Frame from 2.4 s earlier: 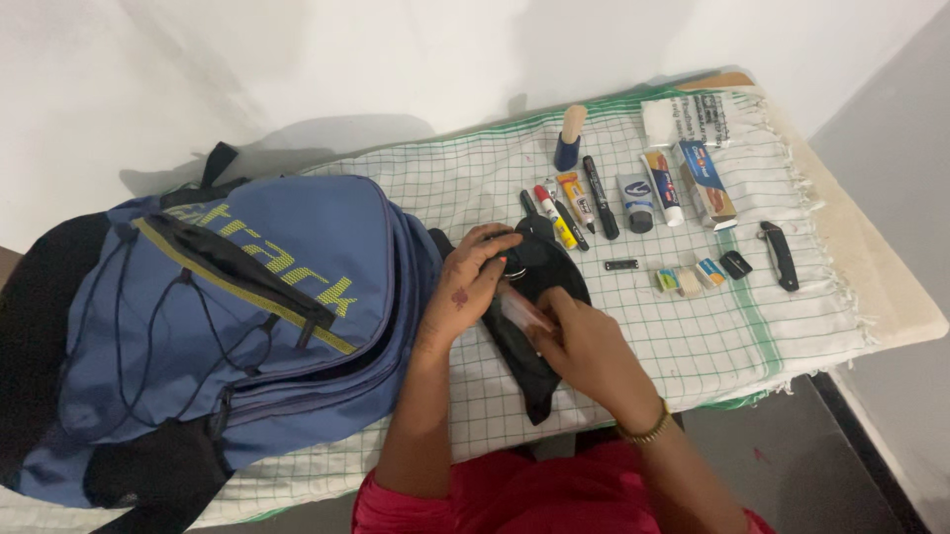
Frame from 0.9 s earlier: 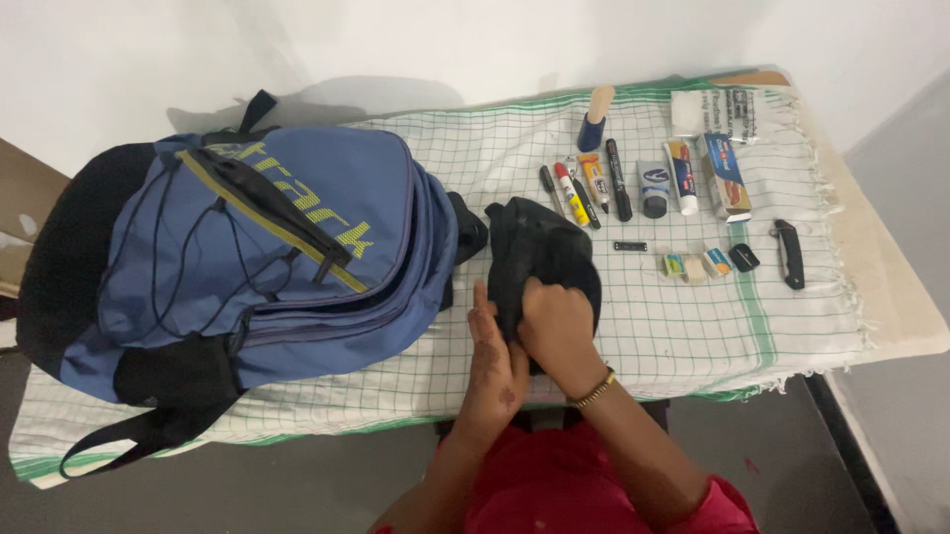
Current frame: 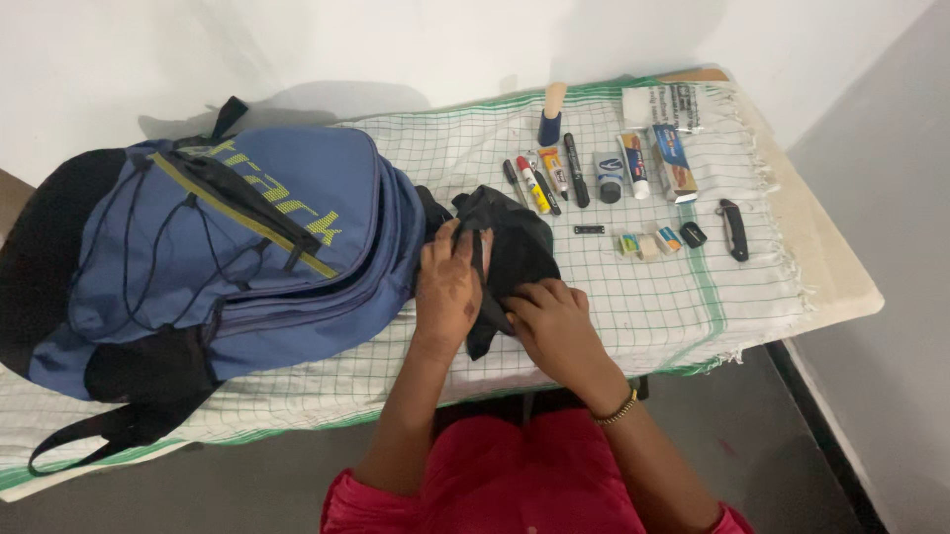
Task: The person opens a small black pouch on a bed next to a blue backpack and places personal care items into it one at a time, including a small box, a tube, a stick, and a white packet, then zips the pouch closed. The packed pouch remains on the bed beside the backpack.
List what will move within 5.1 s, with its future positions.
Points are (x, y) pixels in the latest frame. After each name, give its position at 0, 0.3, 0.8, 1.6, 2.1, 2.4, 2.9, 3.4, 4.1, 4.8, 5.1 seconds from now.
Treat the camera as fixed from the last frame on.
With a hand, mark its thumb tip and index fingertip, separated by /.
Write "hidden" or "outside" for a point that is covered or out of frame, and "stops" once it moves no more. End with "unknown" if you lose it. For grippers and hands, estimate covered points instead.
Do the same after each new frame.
blue Crack Heal box: (672, 162) (672, 162) (672, 162) (678, 161) (572, 121) (505, 150) (486, 181) (502, 175) (500, 184) stops
Crack Heal cream tube: (634, 165) (634, 165) (634, 165) (634, 165) (634, 165) (634, 165) (634, 165) (634, 165) (643, 160) (604, 152) (547, 161)
left hand: (469, 265)/(471, 232) (482, 285)/(489, 249) (485, 292)/(486, 257) (495, 196)/(495, 174) (483, 208)/(467, 166) (466, 196)/(432, 158) (459, 196)/(430, 164) (488, 215)/(453, 162) (484, 219)/(465, 178) (478, 212)/(460, 175) (475, 213)/(459, 178)
right hand: (513, 321)/(508, 303) (514, 323)/(511, 305) (638, 268)/(643, 255) (669, 198)/(710, 169) (616, 170)/(625, 125) (549, 183)/(549, 129) (528, 205)/(528, 170) (562, 172)/(559, 154) (626, 162)/(642, 144) (628, 151)/(605, 145) (568, 171)/(549, 162)

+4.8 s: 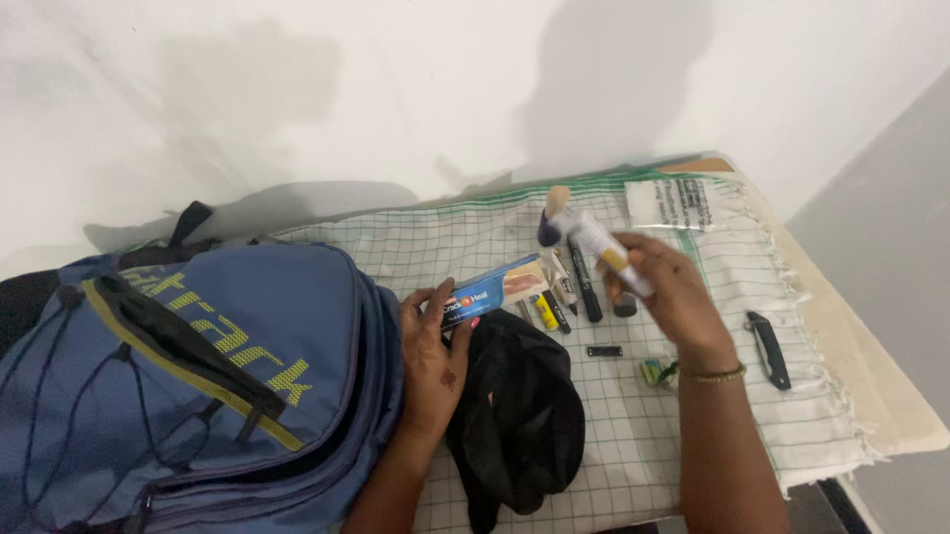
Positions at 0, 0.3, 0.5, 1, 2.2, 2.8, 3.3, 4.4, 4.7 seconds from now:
blue Crack Heal box: (494, 291) (490, 292) (487, 290) (486, 282) (465, 276) (484, 282) (493, 288) (500, 288) (505, 288)
Crack Heal cream tube: (609, 254) (549, 269) (544, 263) (552, 256) (556, 251) (566, 258) hidden hidden hidden
left hand: (472, 318)/(451, 280) (468, 318)/(450, 282) (467, 317)/(449, 283) (463, 314)/(444, 281) (442, 311)/(422, 275) (457, 316)/(441, 280) (476, 318)/(452, 282) (479, 321)/(456, 281) (482, 324)/(458, 284)
right hand: (634, 252)/(607, 241) (572, 278)/(550, 265) (571, 274)/(553, 256) (573, 269)/(569, 248) (601, 261)/(581, 253) (567, 266)/(580, 235) (545, 287)/(554, 259) (563, 275)/(562, 246) (572, 274)/(571, 254)

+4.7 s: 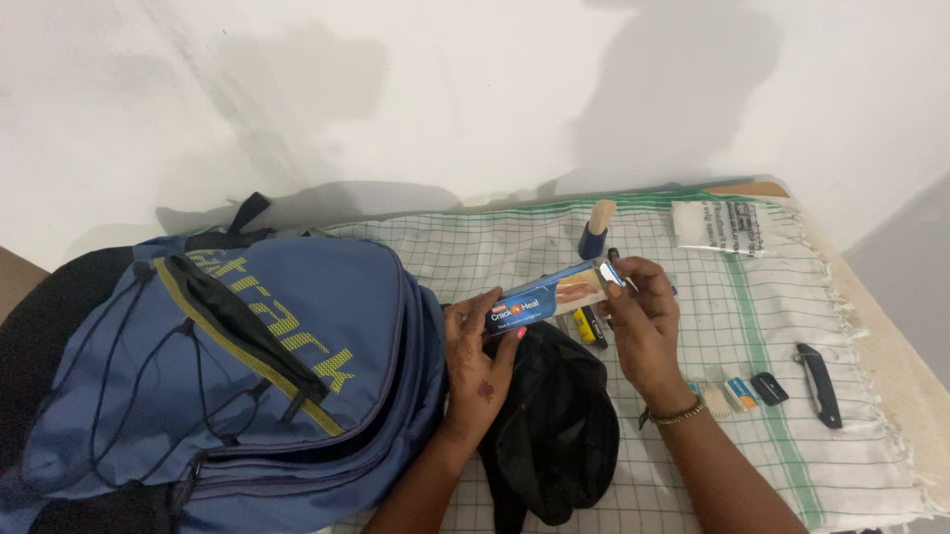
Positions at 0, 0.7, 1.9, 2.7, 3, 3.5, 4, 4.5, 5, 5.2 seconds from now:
small black pouch: (551, 424) (551, 424) (551, 424) (538, 415) (536, 419) (522, 408) (532, 398) (523, 404) (531, 401) (531, 406)
blue Crack Heal box: (546, 297) (546, 298) (530, 314) (592, 430) (565, 401) (514, 391) hidden hidden hidden hidden
left hand: (519, 331)/(499, 289) (524, 334)/(500, 293) (499, 326)/(472, 278) (517, 378)/(529, 332) (509, 365)/(533, 321) (497, 363)/(529, 320) (507, 404)/(498, 353) (474, 449)/(449, 395) (493, 454)/(469, 399) (487, 433)/(466, 387)
right hand: (614, 288)/(614, 268) (613, 290)/(607, 276) (583, 323)/(585, 280) (668, 464)/(646, 437) (610, 441)/(603, 414) (495, 433)/(511, 399) (507, 457)/(506, 412) (499, 458)/(503, 428) (504, 463)/(504, 432) (515, 492)/(526, 429)

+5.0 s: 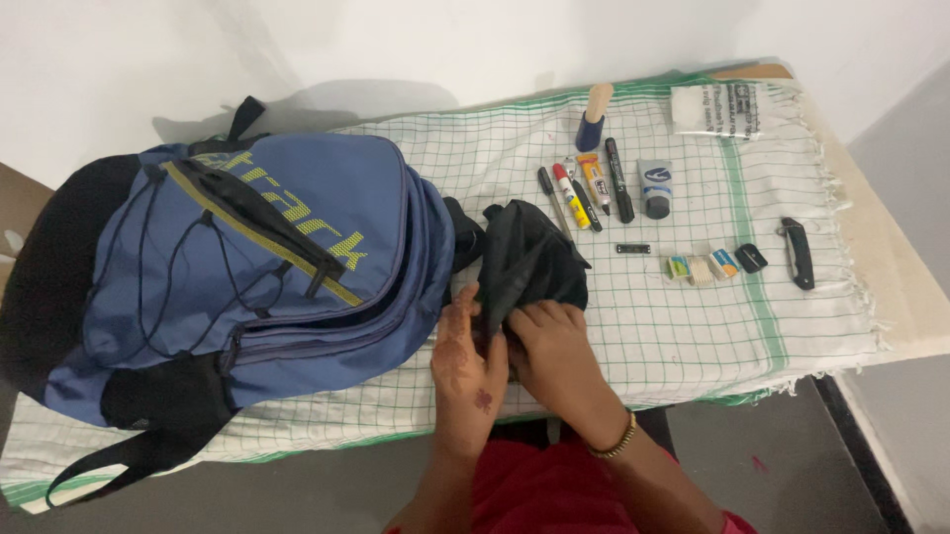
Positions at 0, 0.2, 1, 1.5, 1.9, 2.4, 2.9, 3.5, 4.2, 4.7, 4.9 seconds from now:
small black pouch: (530, 279) (530, 282) (555, 284) (554, 292) (553, 303) (547, 306) (547, 302) (548, 304) (546, 297) stops
black marker: (619, 179) (619, 179) (619, 179) (619, 179) (619, 179) (621, 180) (643, 179) (555, 298) hidden hidden hidden
left hand: (497, 332)/(473, 283) (491, 314)/(470, 273) (514, 319)/(519, 278) (561, 313)/(561, 273) (549, 303)/(555, 274) (538, 274)/(552, 238) (538, 264)/(557, 226) (541, 257)/(568, 218) (550, 260)/(580, 219) (537, 252)/(560, 206) (528, 246)/(551, 198)
right hand: (508, 344)/(506, 317) (518, 365)/(527, 312) (604, 352)/(581, 333) (615, 362)/(605, 320) (627, 214)/(635, 214) (628, 224)/(641, 215) (671, 206)/(682, 206) (588, 336)/(599, 332) (574, 345)/(559, 322) (572, 334)/(558, 308) (583, 351)/(579, 336)

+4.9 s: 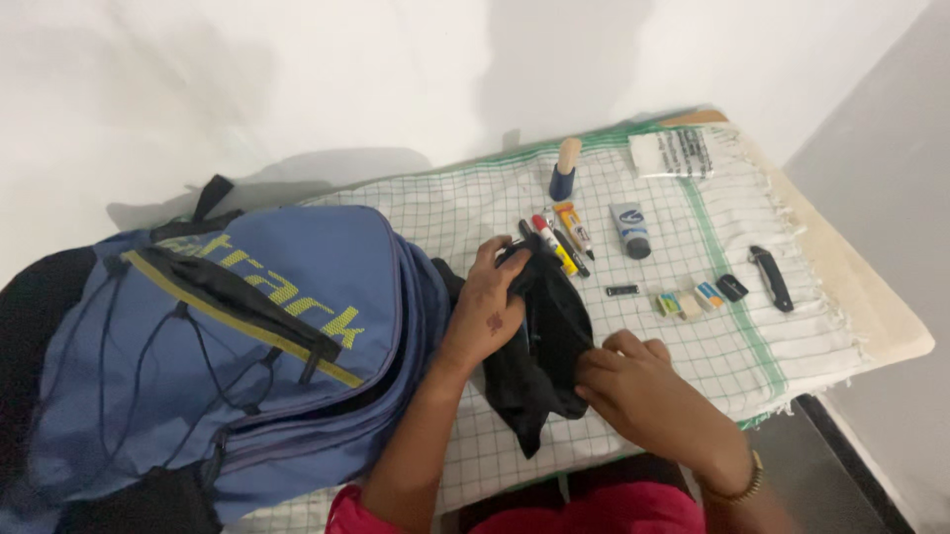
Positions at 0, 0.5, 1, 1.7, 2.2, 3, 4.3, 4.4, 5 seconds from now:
small black pouch: (537, 344) (533, 349) (529, 355) (531, 352) (530, 357) (528, 359) (529, 362) (530, 364) (527, 356)
yellow and white glue pen with red cap: (554, 245) (554, 245) (547, 240) (563, 221) (555, 328) (533, 338) (544, 350) stops
clear pen with black cap: (527, 233) (527, 233) (527, 233) (527, 233) (527, 233) (527, 233) (533, 256) (534, 258) (528, 234)
left hand: (511, 297)/(528, 249) (502, 300)/(517, 259) (500, 307)/(518, 262) (509, 310)/(527, 264) (516, 309)/(528, 262) (521, 313)/(535, 270) (503, 311)/(511, 287) (502, 311)/(511, 287) (519, 288)/(505, 267)
right hand: (582, 398)/(575, 382) (567, 242)/(576, 244) (554, 262)/(562, 254) (582, 247)/(585, 235) (576, 364)/(578, 337) (541, 352)/(545, 341) (545, 277)/(548, 269) (545, 277)/(548, 270) (545, 258)/(547, 236)

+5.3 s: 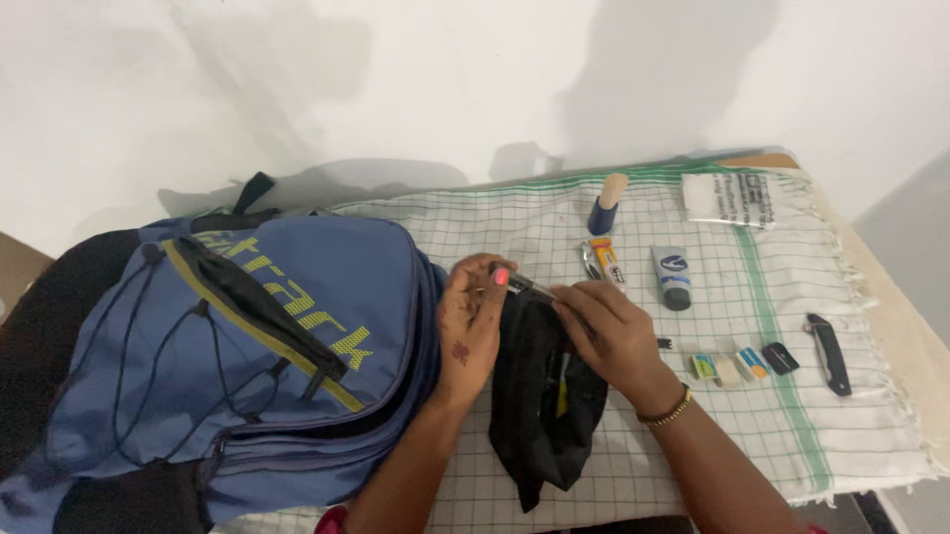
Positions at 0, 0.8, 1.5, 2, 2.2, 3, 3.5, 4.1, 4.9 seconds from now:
clear pen with black cap: (534, 289) (522, 316) (618, 402) (610, 378) (577, 353) (555, 383) stops
slim black and silver pen: (592, 266) (592, 266) (592, 266) (592, 266) (592, 266) (592, 266) (592, 266) (605, 285) (601, 285)
left hand: (502, 276)/(503, 266) (501, 279)/(522, 270) (546, 357)/(546, 318) (544, 347)/(554, 299) stops
right hand: (558, 307)/(557, 288) (540, 355)/(520, 347) (630, 424)/(592, 391) (599, 376)/(579, 361) (573, 362)/(565, 361) (569, 429)/(554, 411) (601, 386)/(583, 377) (601, 314)/(620, 303) (600, 316)/(616, 302)

